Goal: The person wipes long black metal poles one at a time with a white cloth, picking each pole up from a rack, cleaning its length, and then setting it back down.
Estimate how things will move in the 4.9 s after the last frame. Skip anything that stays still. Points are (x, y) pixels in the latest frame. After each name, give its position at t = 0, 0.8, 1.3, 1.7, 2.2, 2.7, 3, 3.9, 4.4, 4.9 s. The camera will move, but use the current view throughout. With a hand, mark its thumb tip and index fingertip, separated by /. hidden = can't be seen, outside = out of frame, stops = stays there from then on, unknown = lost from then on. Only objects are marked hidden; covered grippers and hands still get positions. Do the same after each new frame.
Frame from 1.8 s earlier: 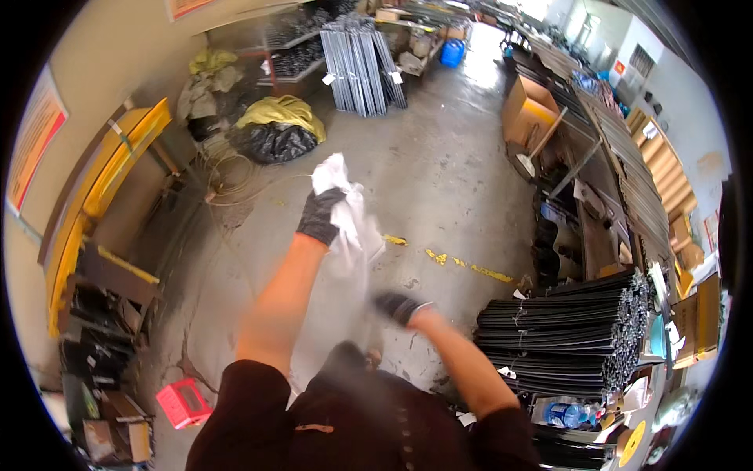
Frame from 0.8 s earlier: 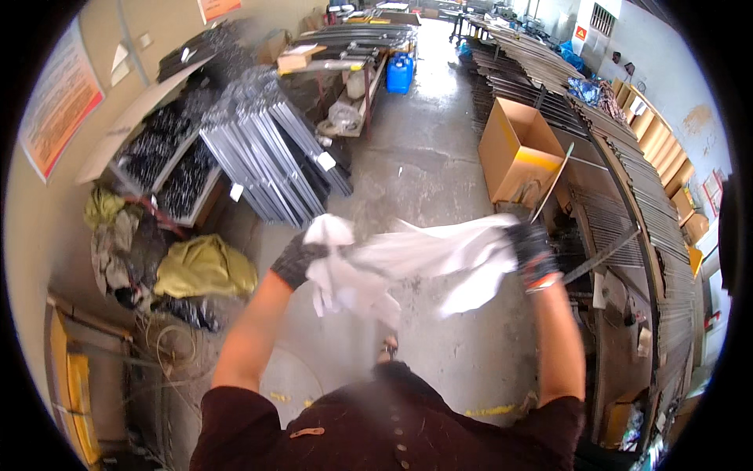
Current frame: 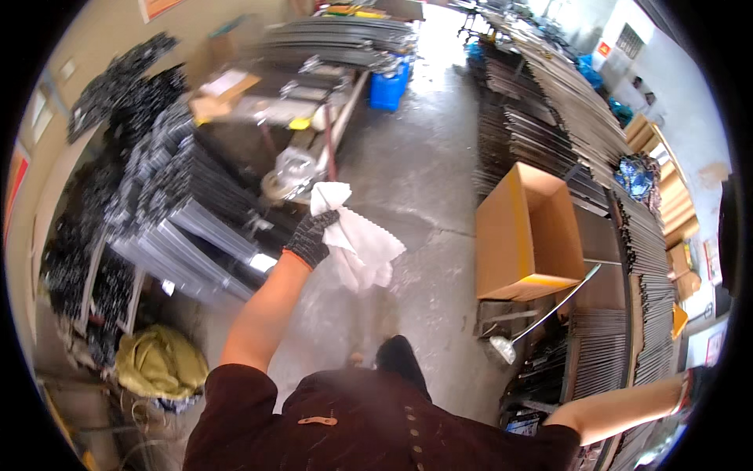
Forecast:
white wiping cloth: (356, 239) (451, 67) (481, 49) (468, 31) (464, 21) (450, 9) (443, 7) outside stops
bunch of white rags: hidden (485, 105) (495, 67) (476, 46) (473, 32) (463, 18) outside (455, 6) outside outside
left hand: (338, 213)/(339, 206) (441, 49)/(442, 50) (476, 39)/(476, 39) (466, 25)/(465, 25) (466, 15)/(465, 16) (448, 4)/(448, 6) (441, 2)/(441, 5) outside stops
right hand: (662, 293)/(665, 285) (502, 101)/(500, 103) (492, 61)/(497, 57) (476, 40)/(480, 38) (471, 27)/(470, 27) (467, 17)/(466, 17) outside (452, 4)/(454, 5) outside outside

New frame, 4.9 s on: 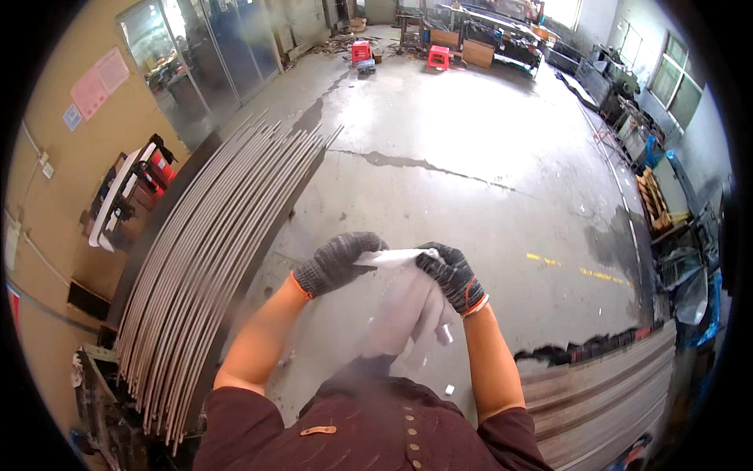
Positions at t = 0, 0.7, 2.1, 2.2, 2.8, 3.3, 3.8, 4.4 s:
white wiping cloth: (394, 259) (522, 107) (322, 56) (315, 55) (265, 56) (229, 62) (241, 52) (217, 57)
bunch of white rags: (414, 312) (523, 118) (324, 56) (317, 56) (268, 54) (230, 62) (241, 53) (218, 57)
clear plastic door curtain panel: (202, 65) (202, 65) (202, 65) (202, 65) (202, 65) (189, 55) (164, 78) hidden
clear plastic door curtain panel: (233, 49) (233, 49) (233, 49) (233, 49) (233, 49) (233, 23) (276, 36) hidden
left hand: (370, 264)/(376, 250) (392, 117)/(396, 111) (284, 98)/(282, 102) (282, 104)/(281, 109) (229, 73)/(227, 77) (217, 64)/(211, 64) (185, 79)/(182, 76) (198, 97)/(195, 102)
right hand: (422, 260)/(416, 257) (521, 91)/(520, 93) (349, 66)/(353, 67) (318, 52)/(320, 52) (260, 52)/(260, 54) (226, 58)/(227, 60) (245, 46)/(246, 45) (223, 49)/(223, 50)

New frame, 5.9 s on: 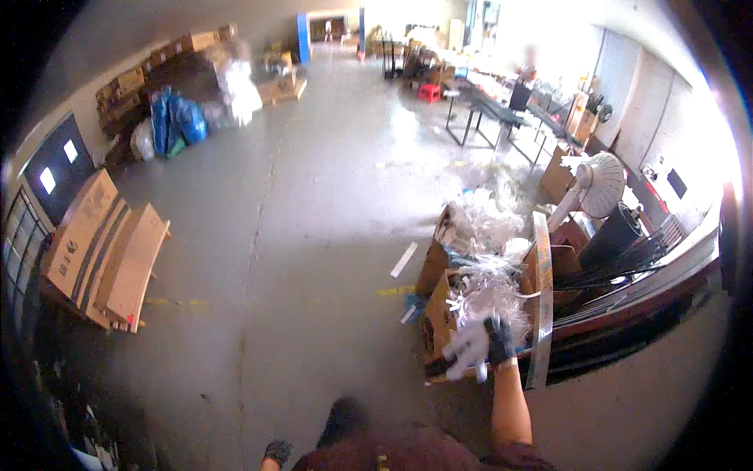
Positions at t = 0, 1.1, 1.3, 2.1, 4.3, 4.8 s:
white wiping cloth: (468, 347) (375, 100) (373, 94) (392, 81) (455, 57) (466, 61)
bunch of white rags: (466, 356) (378, 92) (372, 86) (392, 74) (441, 49) (456, 52)
left hand: (289, 444)/(286, 437) (383, 112)/(382, 108) (367, 90)/(369, 95) (386, 77)/(390, 80) (441, 53)/(443, 55) (456, 55)/(458, 58)
right hand: (486, 334)/(484, 323) (381, 83)/(377, 87) (393, 76)/(390, 79) (425, 139)/(428, 141) (454, 56)/(455, 57) (465, 60)/(467, 61)

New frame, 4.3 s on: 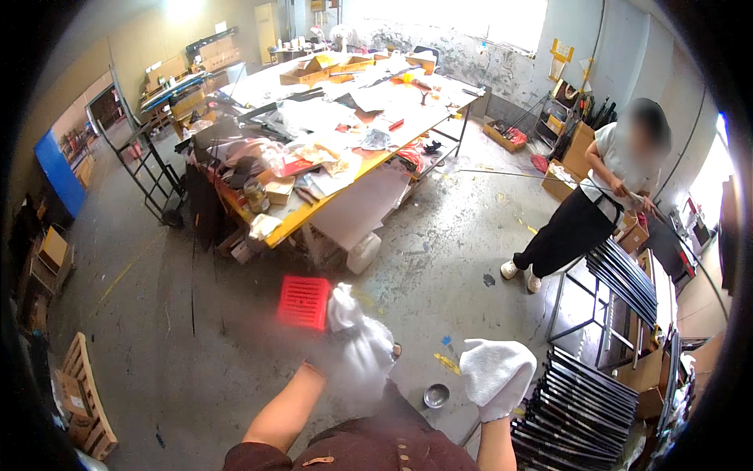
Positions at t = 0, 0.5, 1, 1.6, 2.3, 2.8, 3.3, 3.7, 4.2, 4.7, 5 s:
white wiping cloth: (497, 374) (479, 251) (486, 205) (475, 167) (465, 131) (484, 160) (475, 178) (452, 183) (407, 189) (388, 179) (376, 182)
bunch of white rags: (359, 341) (394, 194) (416, 145) (402, 127) (398, 122) stops
left hand: (357, 327)/(368, 317) (391, 198)/(397, 197) (404, 139)/(411, 145) (386, 129)/(384, 138) (394, 134)/(391, 133) (387, 158)/(385, 150) (455, 187)/(454, 187) (447, 183)/(447, 177) (379, 179)/(379, 176) (352, 166)/(354, 164) (314, 146)/(334, 145)
right hand: (489, 365)/(487, 355) (469, 242)/(472, 236) (472, 196)/(481, 201) (467, 162)/(470, 167) (460, 128)/(463, 133) (478, 155)/(484, 163) (459, 173)/(461, 174) (456, 200)/(458, 193) (436, 196)/(439, 187) (436, 175)/(430, 173) (422, 177)/(410, 178)

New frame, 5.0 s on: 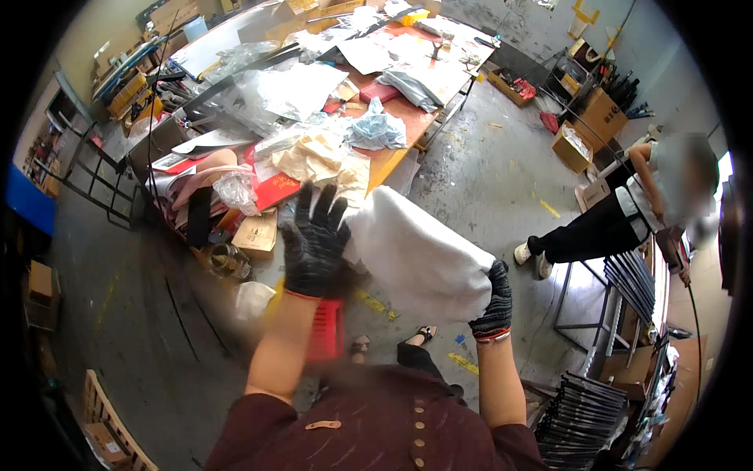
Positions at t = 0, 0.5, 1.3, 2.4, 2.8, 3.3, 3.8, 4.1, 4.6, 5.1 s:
white wiping cloth: (418, 257) (411, 316) (460, 371) outside outside outside outside outside outside outside
long black metal pole: hidden hidden hidden hidden hidden outside outside (532, 460) outside outside
left hand: (308, 220)/(342, 197) (391, 323)/(405, 285) (429, 350)/(444, 338) outside outside outside outside (491, 459)/(486, 457) outside outside
right hand: (493, 262)/(471, 254) (461, 315)/(461, 295) (480, 399)/(491, 391) outside outside outside outside outside outside outside

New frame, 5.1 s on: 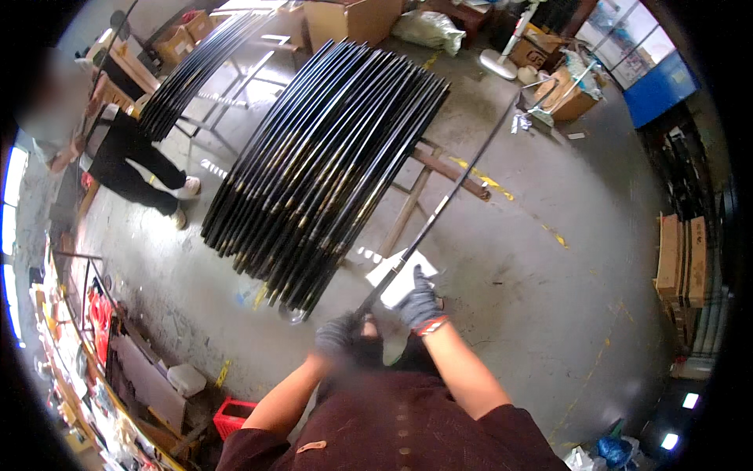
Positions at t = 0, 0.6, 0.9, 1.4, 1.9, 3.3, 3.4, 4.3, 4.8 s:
white wiping cloth: (400, 276) (485, 212) (543, 180) (578, 160) (512, 173) (450, 234) (451, 237) (516, 317) (511, 299)
long black metal pole: (441, 207) (455, 239) (444, 247) (446, 257) (479, 218) (502, 137) (502, 131) (476, 176) (430, 207)
left hand: (366, 325)/(354, 321) (310, 334)/(308, 336) (215, 361)/(216, 363) (205, 374)/(207, 371) (300, 349)/(298, 348) (414, 286)/(409, 262) (415, 271)/(410, 252) (388, 279)/(383, 273) (352, 288)/(337, 278)
right hand: (422, 265)/(400, 263) (480, 209)/(487, 210) (524, 186)/(529, 184) (585, 139)/(579, 148) (524, 170)/(522, 166) (437, 233)/(440, 226) (437, 238)/(441, 229) (523, 309)/(519, 303) (523, 293)/(513, 287)

